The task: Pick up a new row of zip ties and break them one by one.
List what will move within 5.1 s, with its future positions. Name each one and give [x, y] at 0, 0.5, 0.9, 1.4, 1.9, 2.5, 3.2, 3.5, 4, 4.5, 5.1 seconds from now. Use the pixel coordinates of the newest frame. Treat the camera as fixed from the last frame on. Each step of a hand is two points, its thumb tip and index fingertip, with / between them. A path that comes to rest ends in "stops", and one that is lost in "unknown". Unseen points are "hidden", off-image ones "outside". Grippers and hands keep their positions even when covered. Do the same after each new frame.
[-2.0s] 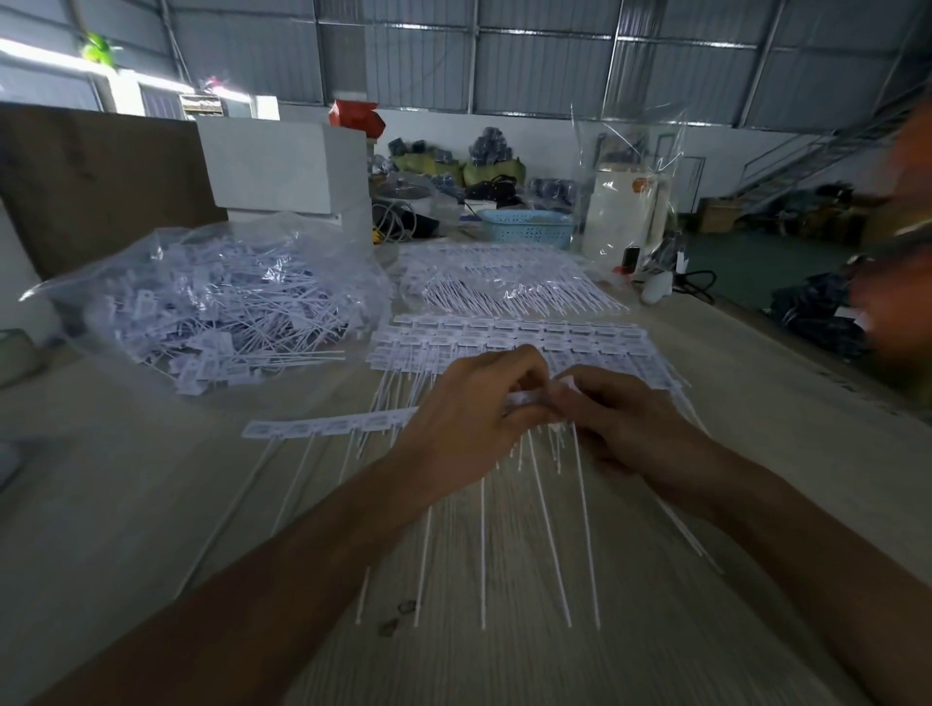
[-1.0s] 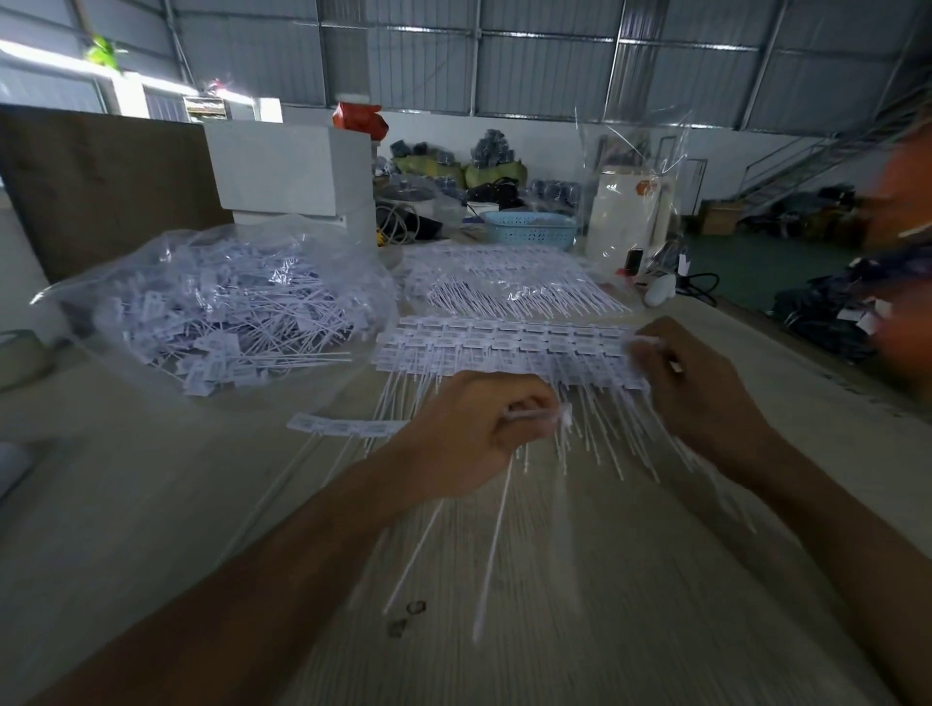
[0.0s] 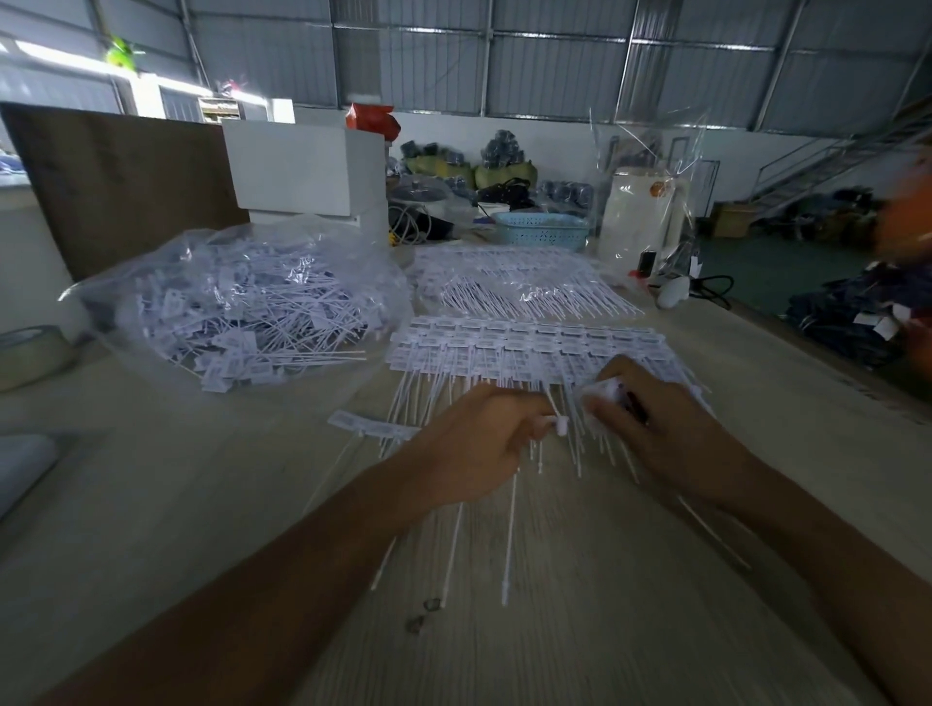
row of white zip ties: [408, 435] [427, 432] [476, 397] [518, 413] [525, 400] [527, 399] [530, 414] [540, 389] [530, 412] [547, 403] [543, 380]
bunch of loose white zip ties: [609, 396] [597, 429] [603, 404] [644, 376] [604, 403] [603, 389] [590, 422] [607, 402] [601, 387] [617, 389] [616, 385]
left hand: [533, 423]/[547, 423] [567, 419]/[555, 399] [530, 393]/[544, 383] [563, 417]/[574, 395] [559, 418]/[551, 384] [548, 395]/[555, 390] [569, 423]/[567, 396] [549, 405]/[568, 361] [558, 399]/[554, 406] [570, 417]/[564, 396] [564, 408]/[560, 367]
right hand: [588, 394]/[592, 407] [557, 393]/[567, 436] [575, 380]/[593, 408] [631, 354]/[627, 371] [577, 376]/[586, 406] [580, 385]/[585, 394] [549, 399]/[560, 453] [590, 368]/[595, 419] [578, 388]/[587, 412] [600, 365]/[595, 408] [592, 368]/[609, 415]

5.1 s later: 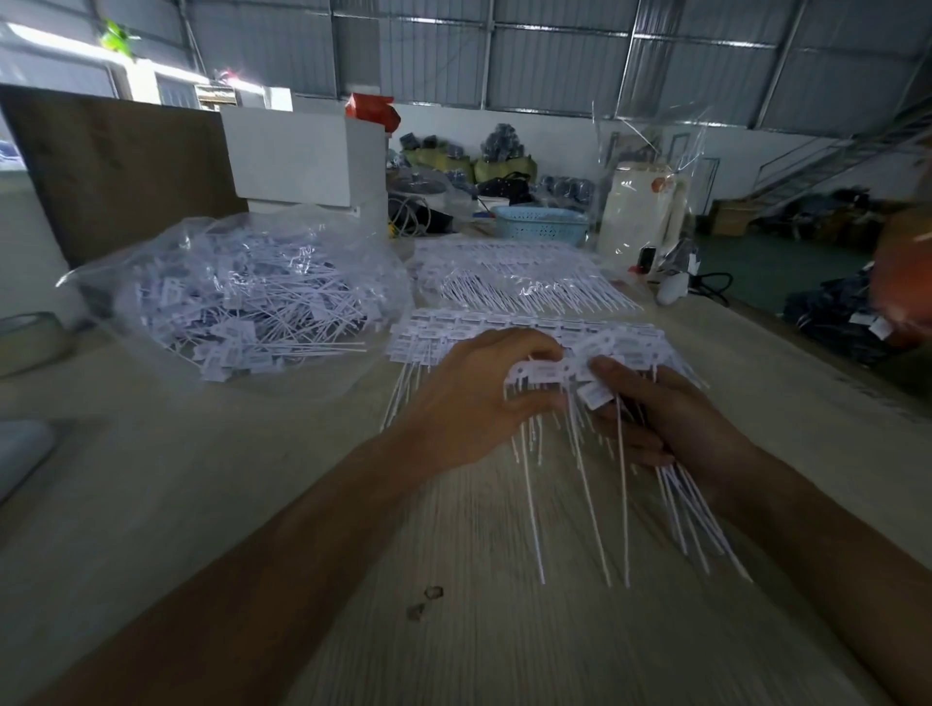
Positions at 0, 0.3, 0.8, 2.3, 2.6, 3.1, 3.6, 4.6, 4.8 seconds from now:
row of white zip ties: [545, 373] [545, 381] [537, 383] [515, 338] hidden hidden hidden hidden hidden
bunch of loose white zip ties: [617, 378] [607, 379] [678, 354] [707, 336] [598, 392] [606, 348] [547, 361] [488, 285] [453, 293]
left hand: [565, 401]/[562, 360] [530, 386]/[548, 364] [555, 377]/[556, 375] [525, 337]/[536, 381] [527, 410]/[559, 356] [595, 340]/[560, 246] [552, 350]/[552, 315] [514, 253]/[482, 170] [382, 192]/[353, 122]
right hand: [594, 361]/[610, 408] [583, 373]/[609, 425] [658, 339]/[647, 377] [673, 322]/[638, 350] [572, 370]/[543, 406] [575, 377]/[574, 379] [511, 437]/[549, 336] [466, 381]/[475, 432] [451, 378]/[455, 422]

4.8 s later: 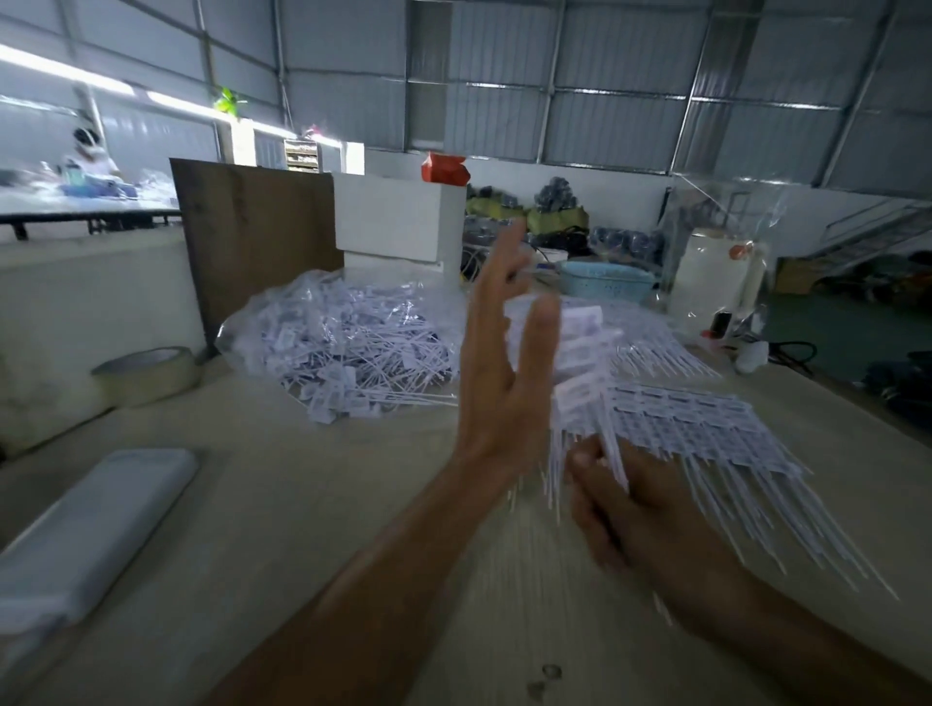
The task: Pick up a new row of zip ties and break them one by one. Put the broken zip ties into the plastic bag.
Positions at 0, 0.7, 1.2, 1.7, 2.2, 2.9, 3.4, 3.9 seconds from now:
bunch of loose white zip ties: [580, 371] [411, 351] [387, 326] hidden hidden hidden hidden hidden
clear plastic bag of zip ties: [349, 344] [356, 343] [362, 330] [337, 342] [343, 323] [371, 284] [360, 332] [368, 344]
left hand: [555, 293]/[518, 225] [361, 328]/[367, 285] [363, 189]/[362, 189] [371, 171]/[370, 166] [349, 454]/[388, 394] [260, 234]/[284, 240] [392, 320]/[369, 334] [538, 414]/[570, 393]
right hand: [577, 454]/[573, 496] [410, 384]/[397, 393] [381, 355]/[371, 348] [314, 234]/[310, 244] [443, 394]/[438, 373] [526, 210]/[504, 204] [485, 302]/[469, 317] [683, 426]/[666, 424]

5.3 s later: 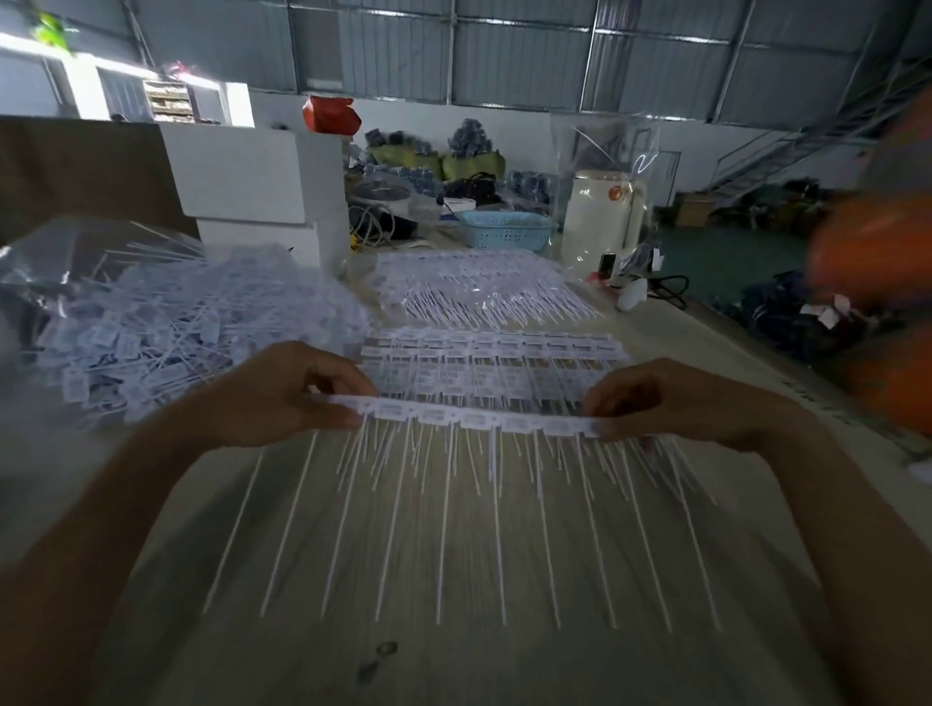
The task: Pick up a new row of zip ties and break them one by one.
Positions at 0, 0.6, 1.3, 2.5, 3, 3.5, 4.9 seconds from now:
row of white zip ties: [469, 419] [366, 433] [391, 450] [387, 440] [387, 445] [387, 427] [394, 448]
bunch of loose white zip ties: hidden hidden hidden hidden [554, 386] [527, 386] [580, 361]
left hand: [359, 420]/[376, 402] [496, 423]/[500, 390] [510, 401]/[520, 427] [497, 420]/[512, 413] [518, 431]/[511, 412] [516, 413]/[495, 402] [524, 431]/[518, 413]
right hand: [596, 427]/[586, 422] [520, 402]/[504, 396] [558, 380]/[554, 394] [525, 410]/[519, 417] [551, 381]/[537, 380] [528, 382]/[522, 423] [573, 360]/[574, 401]

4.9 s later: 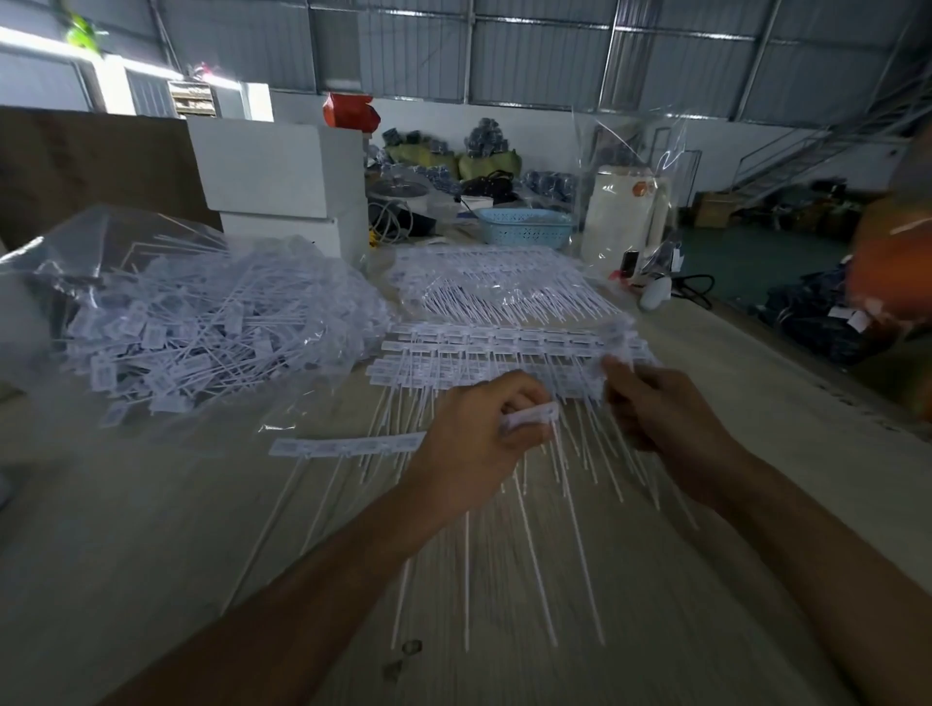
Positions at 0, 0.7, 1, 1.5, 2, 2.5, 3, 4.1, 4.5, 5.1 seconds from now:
row of white zip ties: [419, 441] [434, 435] [451, 443] [458, 423] [450, 425] [456, 437] [443, 428] [468, 432] [476, 431] [494, 417]
bunch of loose white zip ties: [612, 357] [577, 368] [587, 369] [583, 358] [567, 373] [680, 323] [554, 373] [580, 361] [557, 397] [568, 376]
left hand: [553, 427]/[547, 408] [527, 428]/[540, 386] [557, 438]/[576, 412] [515, 423]/[518, 386] [517, 412]/[524, 411] [542, 419]/[536, 431] [536, 408]/[535, 397] [535, 410]/[535, 400] [540, 424]/[543, 396] [512, 410]/[521, 404]
right hand: [604, 356]/[605, 398] [569, 374]/[567, 421] [576, 376]/[577, 419] [577, 368]/[572, 411] [556, 389]/[583, 423] [659, 331]/[650, 353] [534, 390]/[554, 435] [572, 373]/[581, 416] [527, 397]/[542, 450] [550, 389]/[552, 430]

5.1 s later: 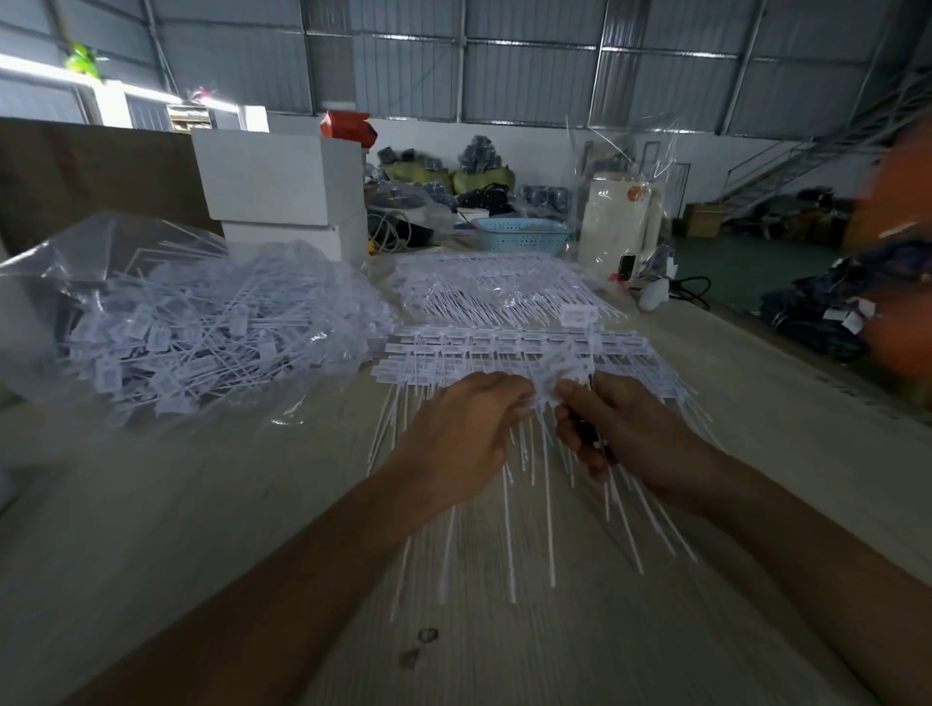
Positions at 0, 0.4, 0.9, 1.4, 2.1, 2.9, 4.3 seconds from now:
row of white zip ties: [502, 408] [522, 412] [523, 402] [524, 394] [532, 415] [530, 389] [533, 402]
bunch of loose white zip ties: [575, 364] [593, 351] [563, 368] [577, 367] [661, 320] [582, 354] [569, 352]
left hand: [520, 400]/[529, 395] [548, 401]/[547, 418] [549, 414]/[538, 391] [520, 405]/[531, 387] [553, 420]/[555, 401] [516, 390]/[526, 371] [516, 390]/[519, 422]
right hand: [557, 378]/[561, 419] [570, 373]/[592, 409] [554, 361]/[554, 424] [555, 379]/[569, 412] [632, 342]/[632, 357] [554, 373]/[563, 424] [543, 393]/[554, 417]

